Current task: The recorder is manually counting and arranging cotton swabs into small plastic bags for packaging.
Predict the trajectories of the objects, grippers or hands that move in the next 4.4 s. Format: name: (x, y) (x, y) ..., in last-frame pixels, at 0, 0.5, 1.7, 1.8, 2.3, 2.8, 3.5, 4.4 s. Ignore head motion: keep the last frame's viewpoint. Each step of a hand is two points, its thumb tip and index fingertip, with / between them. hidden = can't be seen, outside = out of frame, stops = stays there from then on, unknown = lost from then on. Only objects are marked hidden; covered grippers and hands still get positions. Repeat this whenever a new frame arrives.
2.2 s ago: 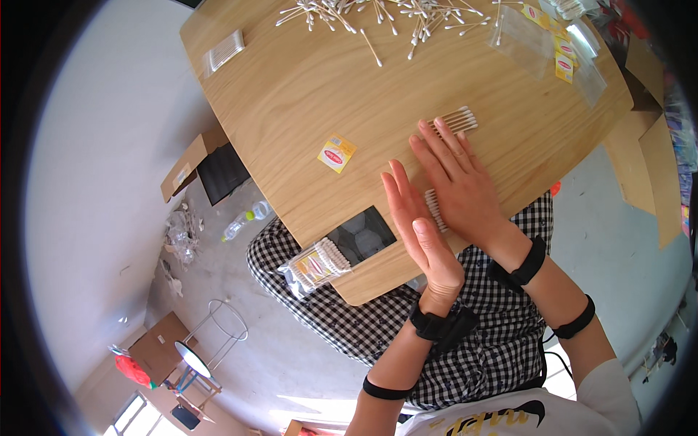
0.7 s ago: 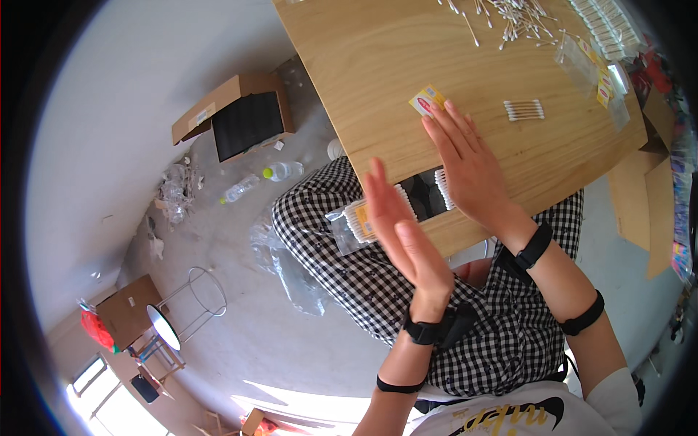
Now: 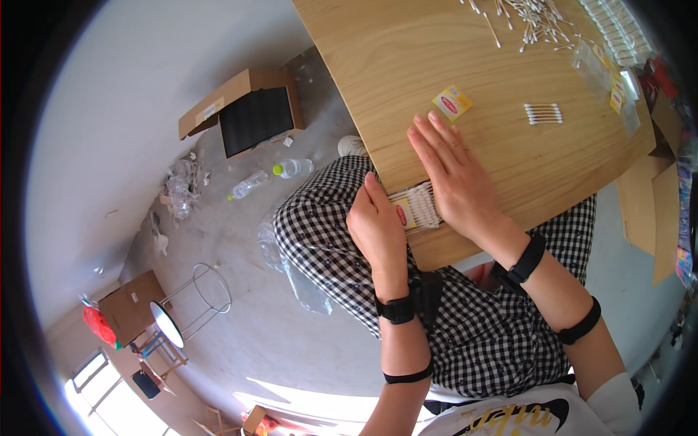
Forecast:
clear plastic bag of cotton swabs with yellow label: (404, 211) (406, 212) (391, 212) (389, 208) (442, 250) (520, 195) (512, 203) (517, 204)
left hand: (370, 172)/(385, 194) (368, 176)/(380, 197) (411, 220)/(390, 186) (405, 215)/(378, 191) (462, 247)/(446, 234) (529, 189)/(528, 182) (523, 204)/(524, 185) (527, 202)/(527, 184)
right hand: (434, 169)/(417, 129) (419, 177)/(398, 138) (443, 180)/(412, 145) (458, 188)/(431, 154) (494, 237)/(438, 220) (552, 179)/(519, 173) (536, 197)/(517, 175) (567, 174)/(513, 182)

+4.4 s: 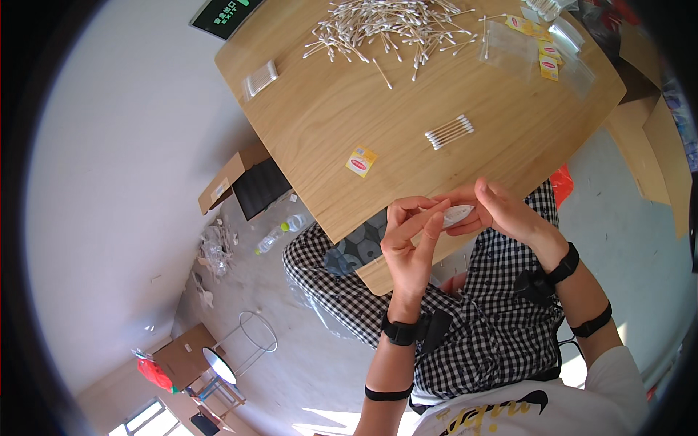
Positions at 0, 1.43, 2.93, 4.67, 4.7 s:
clear plastic bag of cotton swabs with yellow label: (452, 217) (449, 216) (444, 216) (429, 220) (429, 220)
left hand: (445, 217)/(442, 201) (449, 217)/(447, 208) (431, 224)/(431, 217) (423, 228)/(421, 210) (422, 227)/(421, 211)
right hand: (474, 181)/(437, 201) (461, 210)/(459, 207) (456, 211)/(452, 208) (445, 213)/(435, 204) (446, 212)/(436, 204)

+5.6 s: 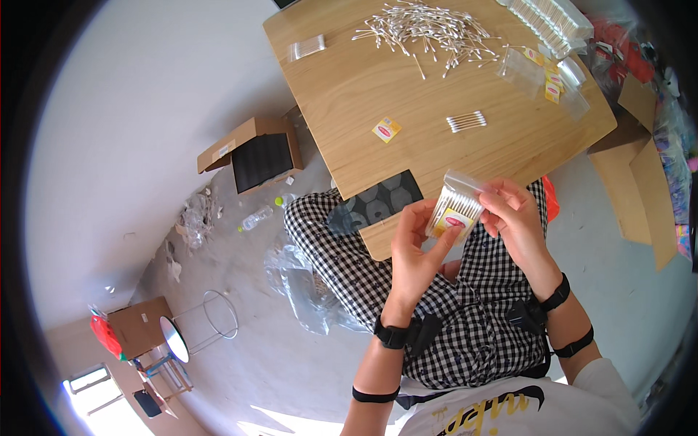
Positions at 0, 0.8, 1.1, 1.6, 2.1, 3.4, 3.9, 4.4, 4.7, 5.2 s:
clear plastic bag of cotton swabs with yellow label: (456, 209) (468, 256) (462, 252) (466, 240) (485, 266) (493, 305) (458, 236) (447, 263) (445, 270) (449, 274)
left hand: (461, 231)/(437, 196) (479, 285)/(451, 239) (473, 283)/(432, 229) (458, 261)/(447, 241) (483, 287)/(468, 261) (470, 321)/(483, 289) (452, 276)/(448, 247) (426, 276)/(426, 241) (406, 263)/(428, 247) (436, 276)/(448, 260)
right hand: (485, 191)/(480, 194) (461, 216)/(446, 229) (475, 210)/(462, 224) (496, 206)/(486, 213) (519, 260)/(521, 247) (496, 352)/(522, 311) (467, 266)/(463, 223) (462, 275)/(465, 247) (465, 282)/(468, 252) (471, 274)/(478, 246)

